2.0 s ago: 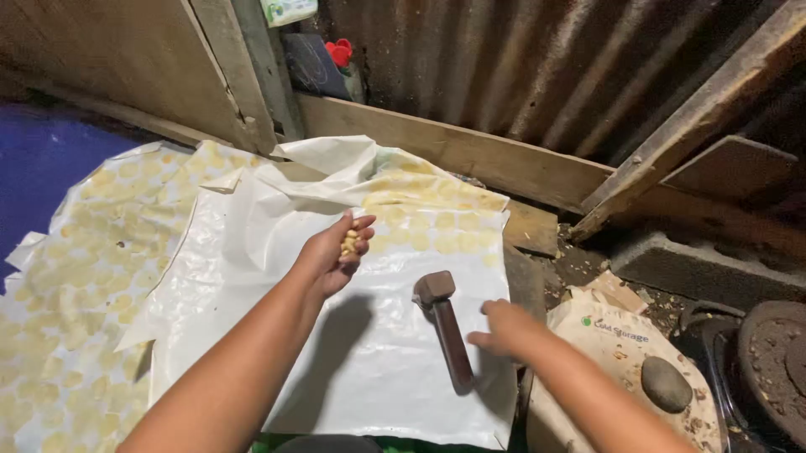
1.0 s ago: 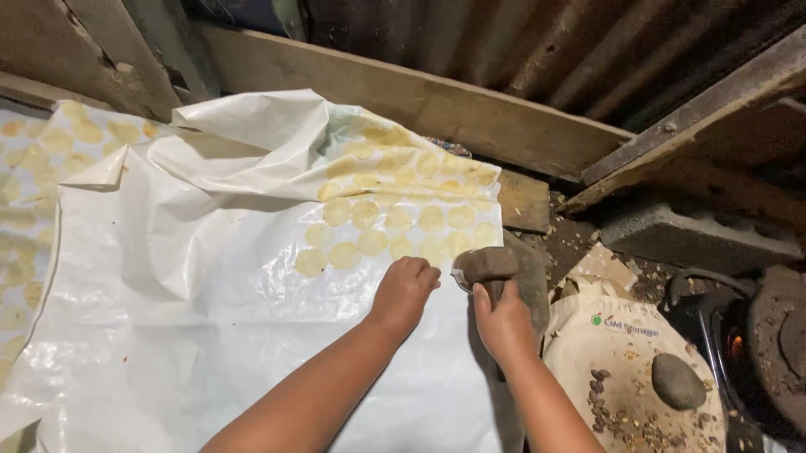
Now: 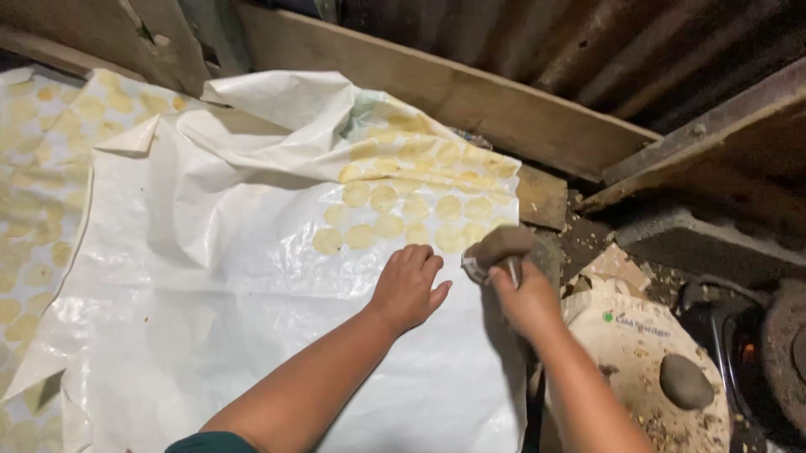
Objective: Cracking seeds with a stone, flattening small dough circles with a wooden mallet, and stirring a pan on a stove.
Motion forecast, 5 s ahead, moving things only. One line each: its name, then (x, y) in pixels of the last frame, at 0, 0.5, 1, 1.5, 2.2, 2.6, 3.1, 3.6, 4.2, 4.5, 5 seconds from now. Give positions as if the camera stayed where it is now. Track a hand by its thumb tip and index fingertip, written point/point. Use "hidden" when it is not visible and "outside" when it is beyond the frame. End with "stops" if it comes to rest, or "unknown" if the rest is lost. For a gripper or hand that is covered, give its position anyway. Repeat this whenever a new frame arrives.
brown mallet: (506, 264) (517, 258) (567, 267) (536, 263) (501, 256) (494, 251) (452, 266) (449, 274) (437, 269) (471, 229) (418, 263)
left hand: (451, 285)/(437, 267) (427, 274)/(427, 268) (444, 271)/(443, 264) (438, 269)/(445, 249) (408, 274)/(404, 268) (417, 265)/(413, 263) (385, 275)/(394, 262) (395, 257)/(392, 256) (367, 269)/(367, 265) (393, 262)/(386, 259) (353, 286)/(359, 276)
right hand: (493, 271)/(513, 275) (503, 262)/(522, 269) (538, 274)/(536, 278) (524, 274)/(529, 276) (493, 258)/(515, 258) (458, 265)/(482, 278) (441, 281)/(459, 284) (440, 291)/(463, 293) (426, 279)/(455, 271) (451, 235)/(467, 257) (408, 274)/(423, 279)

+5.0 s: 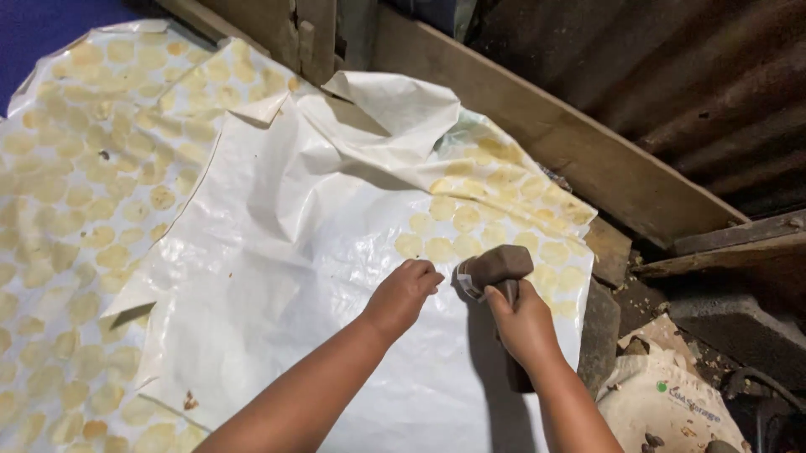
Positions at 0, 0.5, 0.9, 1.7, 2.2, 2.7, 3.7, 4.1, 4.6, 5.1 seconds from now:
brown mallet: (501, 286) (488, 290) (533, 271) (495, 256) (579, 253) (488, 276) (588, 244) (431, 280) (424, 267) (423, 264)
left hand: (431, 289)/(440, 281) (444, 268)/(438, 264) (437, 281)/(430, 270) (423, 277)/(423, 272) (433, 279)/(438, 272) (404, 276)/(414, 269) (411, 274)/(412, 249) (372, 272)/(383, 247) stops
right hand: (491, 293)/(502, 302) (480, 306)/(505, 294) (513, 271)/(541, 277) (480, 266)/(507, 265) (553, 271)/(555, 255) (477, 286)/(489, 290) (552, 257)/(554, 251) (425, 296)/(454, 286) (419, 285)/(441, 278) (415, 282)/(440, 275)

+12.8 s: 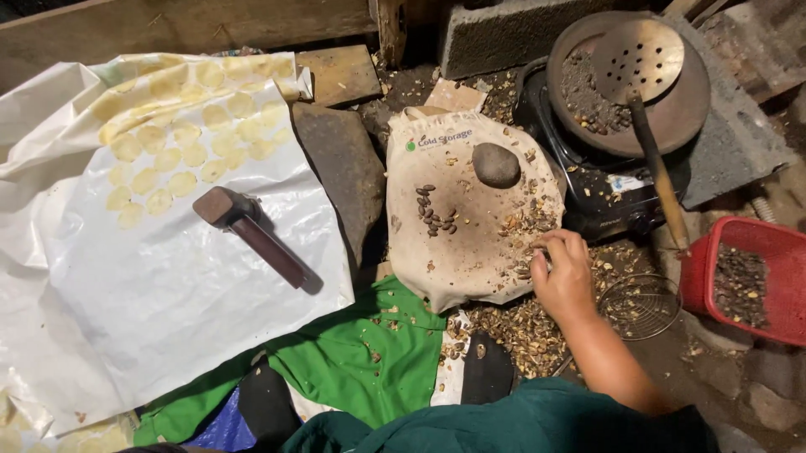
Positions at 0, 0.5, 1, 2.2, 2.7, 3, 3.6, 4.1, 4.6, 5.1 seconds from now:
round grey stone: (496, 165) (496, 165) (484, 160) (476, 203) (479, 205) (487, 184) (484, 186) (471, 195) (462, 209) (494, 168)
right hand: (539, 255)/(539, 250) (492, 238)/(488, 225) (476, 190)/(478, 151) (479, 220)/(486, 192) (479, 221)/(489, 199) (479, 201)/(486, 176) (475, 195)/(487, 177) (472, 206)/(482, 184) (466, 234)/(466, 208) (491, 179)/(499, 153)

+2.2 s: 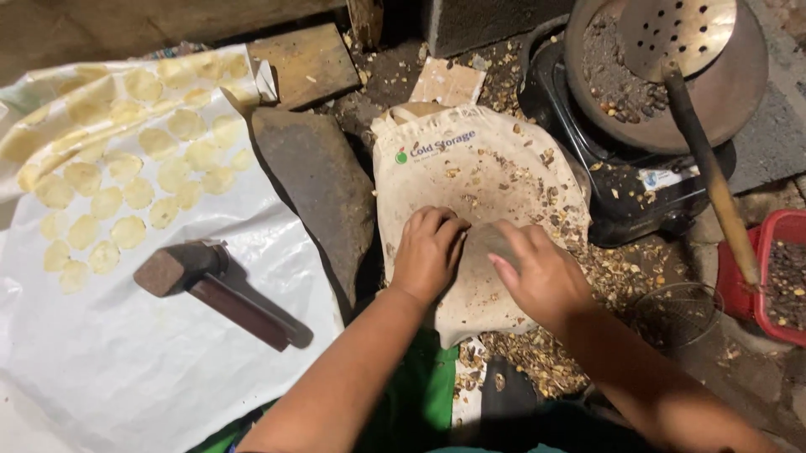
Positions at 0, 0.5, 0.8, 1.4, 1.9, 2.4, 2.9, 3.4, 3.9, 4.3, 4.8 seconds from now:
round grey stone: (492, 245) (497, 248) (507, 230) (501, 225) (486, 236) (476, 254) (515, 211) (495, 238) (494, 229) (467, 211) (482, 212)
left hand: (463, 237)/(467, 223) (470, 234)/(466, 231) (471, 243)/(463, 215) (457, 239)/(462, 215) (454, 238)/(458, 213) (456, 234)/(453, 214) (450, 234)/(455, 218) (453, 232)/(449, 219) (453, 228)/(449, 219) (454, 233)/(446, 209) (446, 223)/(447, 216)
right hand: (496, 260)/(502, 223) (496, 262)/(505, 231) (496, 244)/(503, 209) (490, 231)/(502, 204) (487, 244)/(496, 213) (481, 277)/(479, 243) (510, 219)/(518, 183) (493, 250)/(502, 215) (496, 245)/(495, 212) (471, 230)/(472, 195) (476, 213)/(492, 191)

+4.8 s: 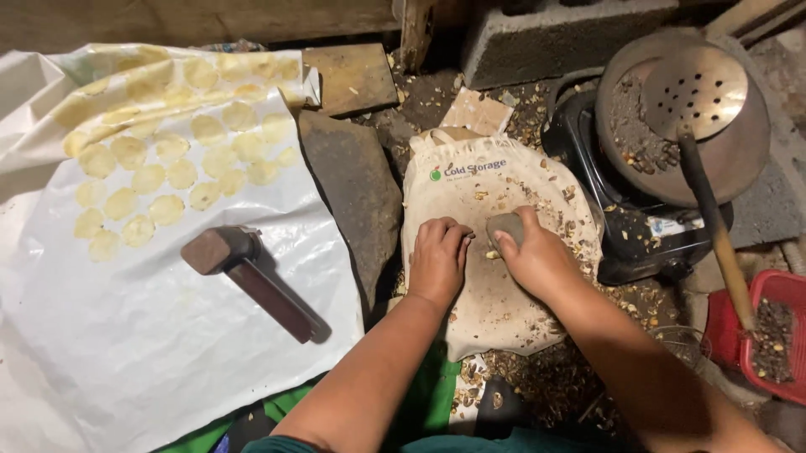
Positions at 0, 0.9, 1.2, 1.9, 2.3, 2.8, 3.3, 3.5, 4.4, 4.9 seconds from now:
round grey stone: (505, 232) (518, 228) (530, 223) (493, 241) (499, 228) (484, 239) (496, 244) (515, 250) (510, 236) (498, 224)
right hand: (497, 232)/(512, 213) (513, 240)/(528, 211) (520, 232)/(537, 204) (494, 258)/(498, 229) (493, 245)/(505, 222) (489, 256)/(494, 225) (494, 264)/(501, 234) (506, 262)/(514, 236) (506, 245)/(508, 219) (499, 235)/(503, 208)

